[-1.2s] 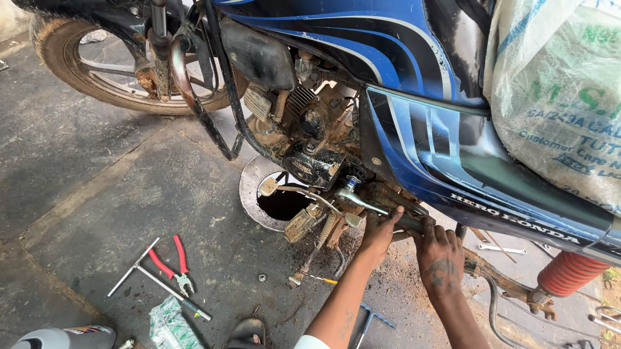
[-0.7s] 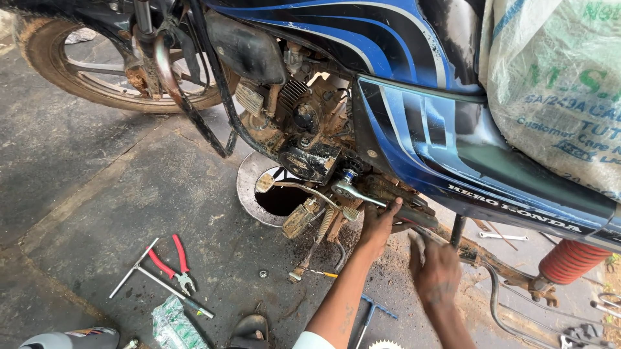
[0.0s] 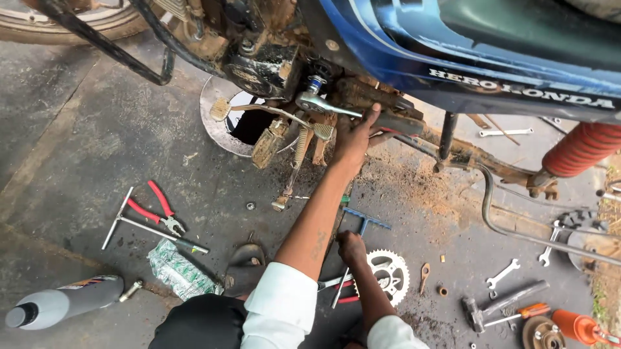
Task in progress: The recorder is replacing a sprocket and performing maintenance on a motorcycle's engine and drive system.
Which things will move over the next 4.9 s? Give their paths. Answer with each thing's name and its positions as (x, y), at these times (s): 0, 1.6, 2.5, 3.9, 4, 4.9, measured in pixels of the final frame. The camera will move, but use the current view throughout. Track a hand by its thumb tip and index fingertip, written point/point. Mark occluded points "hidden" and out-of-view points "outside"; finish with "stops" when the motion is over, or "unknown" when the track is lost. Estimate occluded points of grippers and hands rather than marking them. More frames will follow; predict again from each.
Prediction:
chrome ratchet wrench with dark grip: (353, 113) (366, 117) stops
small sledge hammer: (505, 302) hidden (171, 154) (149, 151) (95, 159) (151, 171)
chrome socket with blue band: (315, 84) (325, 88) (328, 85) (331, 85) (330, 83) (328, 89)
left hand: (377, 108)/(368, 107) (390, 110)/(370, 106) (336, 129)/(344, 107) (338, 134)/(367, 103) (348, 136)/(373, 110) (362, 129)/(375, 110)

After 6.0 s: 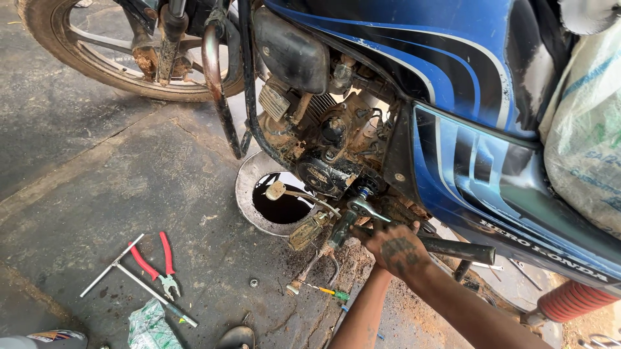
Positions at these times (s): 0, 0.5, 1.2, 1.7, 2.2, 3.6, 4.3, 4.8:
chrome ratchet wrench with dark grip: (386, 220) (385, 220) (393, 228) (390, 231) stops
small sledge hammer: (408, 243) (401, 239) (393, 256) (406, 257) (393, 276) (392, 261) (371, 292) (392, 271)
left hand: (350, 230)/(376, 211) (364, 234)/(383, 230) (411, 235)/(399, 244) (411, 232)/(408, 234) (414, 227)/(395, 222) (411, 236)/(386, 246) (414, 232)/(404, 230) (411, 254)/(401, 241)
right hand: (388, 246)/(382, 245) (354, 243)/(356, 233) (355, 255)/(331, 237) (375, 243)/(350, 220) (362, 286)/(329, 270) (356, 251)/(334, 233) (341, 294)/(312, 274) (359, 259)/(331, 243)

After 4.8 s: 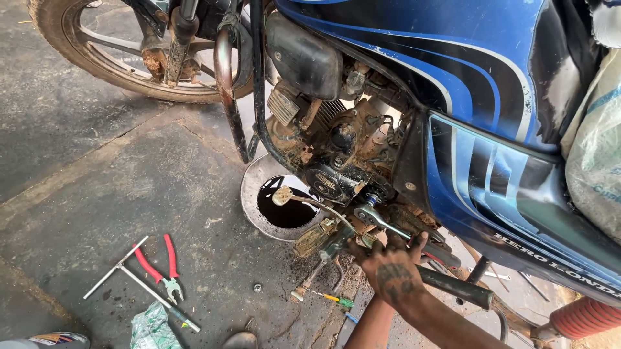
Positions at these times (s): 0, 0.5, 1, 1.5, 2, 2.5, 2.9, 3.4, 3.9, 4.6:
small sledge hammer: (406, 269) (407, 266) (401, 286) (399, 294) (410, 258) (408, 257) (406, 260) (386, 295) (411, 265) (394, 274)
left hand: (421, 254)/(410, 241) (423, 245)/(413, 252) (419, 229)/(407, 221) (423, 232)/(408, 235) (417, 237)/(401, 236) (426, 234)/(412, 248) (420, 232)/(411, 227) (424, 233)/(414, 227) (428, 256)/(421, 239) (426, 229)/(406, 219)
right hand: (372, 256)/(344, 241) (370, 253)/(349, 234) (361, 282)/(336, 259) (360, 289)/(334, 268) (376, 254)/(348, 236) (375, 252)/(352, 236) (359, 268)/(337, 255) (341, 310)/(320, 292) (366, 259)/(340, 242) (359, 280)/(328, 264)

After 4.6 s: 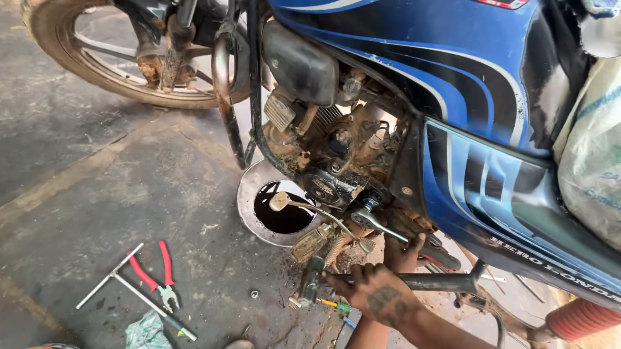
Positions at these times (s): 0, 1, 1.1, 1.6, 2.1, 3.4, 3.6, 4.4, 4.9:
chrome ratchet wrench with dark grip: (399, 237) (402, 236) (403, 237) (401, 236) (390, 231) (370, 292) (380, 328) outside outside
small sledge hammer: (393, 282) (402, 271) (403, 276) (407, 281) (424, 256) hidden hidden outside outside
chrome socket with blue band: (369, 205) (371, 206) (370, 207) (370, 206) (371, 206) (397, 251) (422, 280) outside outside
left hand: (424, 236)/(404, 226) (431, 246)/(411, 250) (428, 246)/(417, 250) (421, 232)/(408, 225) (382, 247)/(406, 226) (386, 289)/(378, 278) (398, 312)/(397, 311) outside outside
right hand: (358, 289)/(326, 272) (357, 273)/(330, 260) (368, 283)/(346, 274) (356, 290)/(339, 278) (433, 265)/(430, 248) unknown

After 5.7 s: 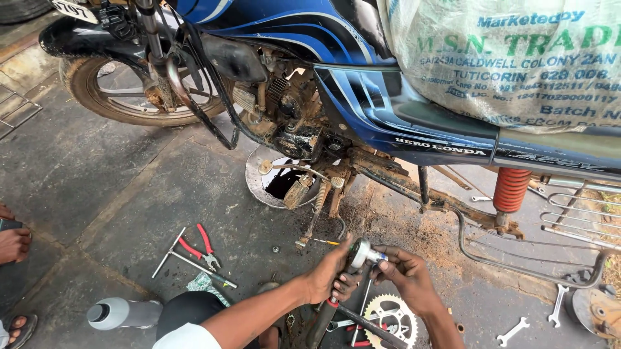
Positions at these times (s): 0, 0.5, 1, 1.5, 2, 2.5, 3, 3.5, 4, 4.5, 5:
chrome ratchet wrench with dark grip: (338, 294) (337, 281) (316, 225) (178, 334) hidden hidden hidden hidden hidden hidden hidden
chrome socket with blue band: (378, 258) (375, 262) (363, 252) (361, 278) (350, 168) hidden hidden hidden hidden hidden hidden
left hand: (351, 240)/(358, 273) (356, 241)/(352, 270) (331, 228)/(324, 213) (189, 332)/(180, 327) (212, 264)/(207, 261) (322, 161)/(320, 140) (323, 154)/(319, 142) (331, 150)/(325, 150) (333, 154)/(327, 150) (333, 151)/(326, 152) (325, 152)/(321, 145)
right hand: (380, 264)/(373, 252) (383, 261)/(373, 263) (370, 253)/(362, 250) (357, 280)/(356, 277) (345, 174)/(346, 171) (337, 148)/(336, 141) (338, 149)/(338, 145) (336, 149)/(335, 143) stops

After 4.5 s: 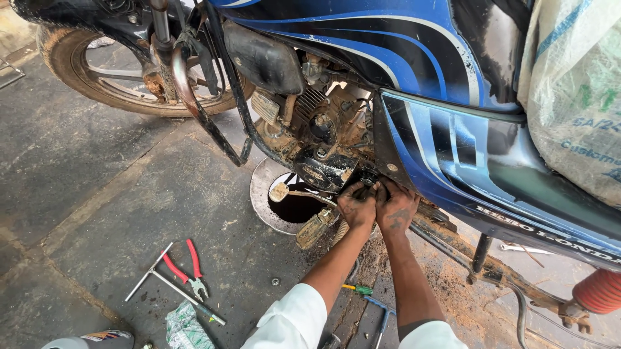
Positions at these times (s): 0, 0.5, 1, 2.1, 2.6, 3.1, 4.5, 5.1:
left hand: (376, 186)/(366, 184) (367, 187)/(361, 176) (366, 194)/(358, 175) (366, 182)/(364, 188) (366, 189)/(360, 174) (367, 192)/(359, 174) (364, 189)/(362, 175) (348, 191)/(341, 187)

